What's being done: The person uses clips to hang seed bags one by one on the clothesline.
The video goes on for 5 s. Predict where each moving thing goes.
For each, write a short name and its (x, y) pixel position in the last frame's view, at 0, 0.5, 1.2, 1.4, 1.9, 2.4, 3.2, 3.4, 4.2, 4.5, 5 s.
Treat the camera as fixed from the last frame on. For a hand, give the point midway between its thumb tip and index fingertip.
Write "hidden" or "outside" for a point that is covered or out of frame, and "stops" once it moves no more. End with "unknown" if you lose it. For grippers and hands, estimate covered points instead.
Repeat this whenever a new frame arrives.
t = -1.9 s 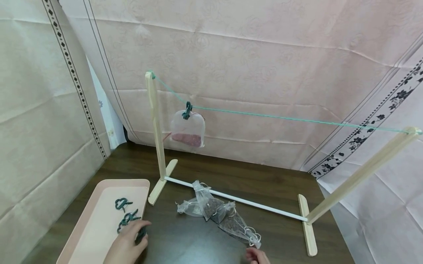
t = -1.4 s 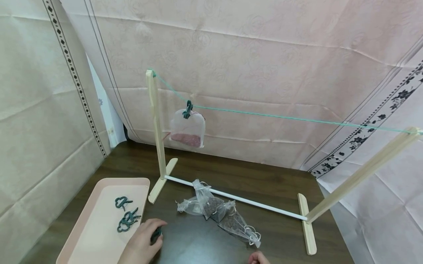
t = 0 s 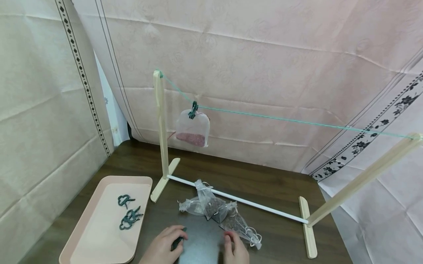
dark green clip: (177, 241) (180, 239) (190, 247) (190, 248) (192, 248) (195, 247) (196, 243) (200, 234) stops
left hand: (185, 241) (190, 239) (199, 245) (200, 246) (201, 245) (204, 244) (206, 242) (205, 235) (198, 234) stops
right hand: (224, 233) (208, 225) (201, 226) (201, 228) (201, 231) (203, 237) (202, 242) (205, 240) stops

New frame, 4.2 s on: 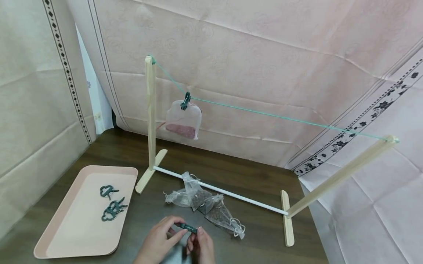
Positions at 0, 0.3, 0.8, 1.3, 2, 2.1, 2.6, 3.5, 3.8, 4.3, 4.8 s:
dark green clip: (187, 227) (188, 227) (187, 228) (186, 227) (187, 226) (187, 226) (188, 226) (197, 223) (199, 222) stops
left hand: (185, 226) (185, 227) (185, 227) (183, 226) (183, 225) (183, 224) (184, 223) (174, 196) (176, 194) (172, 194) (174, 197)
right hand: (195, 235) (194, 235) (192, 235) (191, 233) (190, 235) (190, 235) (192, 236) (200, 234) (201, 233) stops

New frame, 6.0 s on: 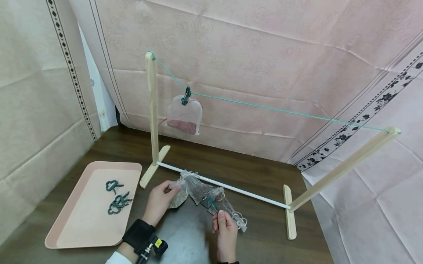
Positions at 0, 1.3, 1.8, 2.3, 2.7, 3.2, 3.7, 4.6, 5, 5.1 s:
dark green clip: (213, 205) (225, 172) (225, 150) (225, 130) (225, 117) (222, 107) (219, 102) (207, 102) (205, 107) (206, 107)
mesh bag of pale seeds: (178, 194) (194, 173) (198, 157) (202, 146) (206, 137) (206, 129) (203, 124) (195, 124) stops
left hand: (178, 186) (195, 161) (202, 142) (206, 126) (208, 113) (210, 105) (209, 100) (203, 103) (200, 109) (200, 109)
right hand: (215, 215) (228, 181) (230, 161) (233, 141) (234, 129) (232, 116) (224, 107) (213, 105) (210, 111) (209, 113)

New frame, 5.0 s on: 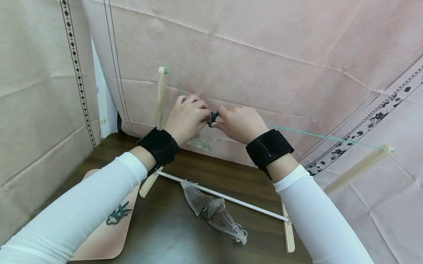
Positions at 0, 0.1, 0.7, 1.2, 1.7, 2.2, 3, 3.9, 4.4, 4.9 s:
mesh bag of pale seeds: (203, 136) (203, 137) (204, 142) stops
left hand: (208, 120) (208, 121) (208, 124) (204, 126) (202, 130) (195, 148) (172, 178) (146, 198) (132, 209) (124, 213)
right hand: (218, 123) (218, 124) (217, 123) (229, 133) (230, 147) (233, 159) (235, 179) (243, 208) (238, 218) (229, 224)

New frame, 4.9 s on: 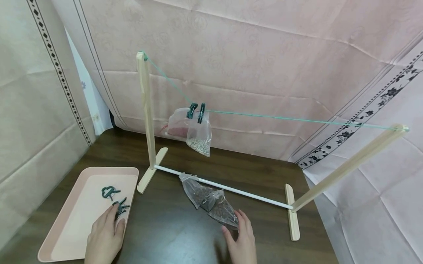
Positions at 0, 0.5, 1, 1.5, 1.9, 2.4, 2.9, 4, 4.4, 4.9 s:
dark green clip: (121, 207) (121, 207) (118, 213) (119, 215) (119, 217) (118, 215) (143, 213) (195, 231) (193, 233) (191, 237)
left hand: (119, 212) (118, 216) (120, 222) (121, 226) (120, 228) (121, 220) (144, 217) (194, 238) (192, 239) (190, 242)
right hand: (227, 219) (224, 223) (222, 225) (222, 226) (223, 226) (223, 226) (217, 219) (207, 219) (200, 226) (195, 231)

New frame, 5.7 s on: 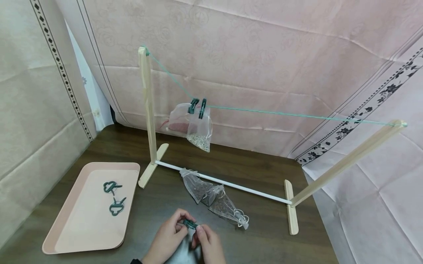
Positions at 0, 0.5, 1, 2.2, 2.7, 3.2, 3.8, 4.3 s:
dark green clip: (190, 224) (193, 224) (195, 225) (196, 227) (196, 226) (197, 227) (203, 226) (215, 226)
left hand: (189, 223) (191, 222) (190, 222) (189, 225) (189, 225) (190, 226) (193, 219) (209, 218)
right hand: (195, 231) (200, 231) (203, 232) (203, 230) (203, 231) (205, 232) (211, 233) (221, 232)

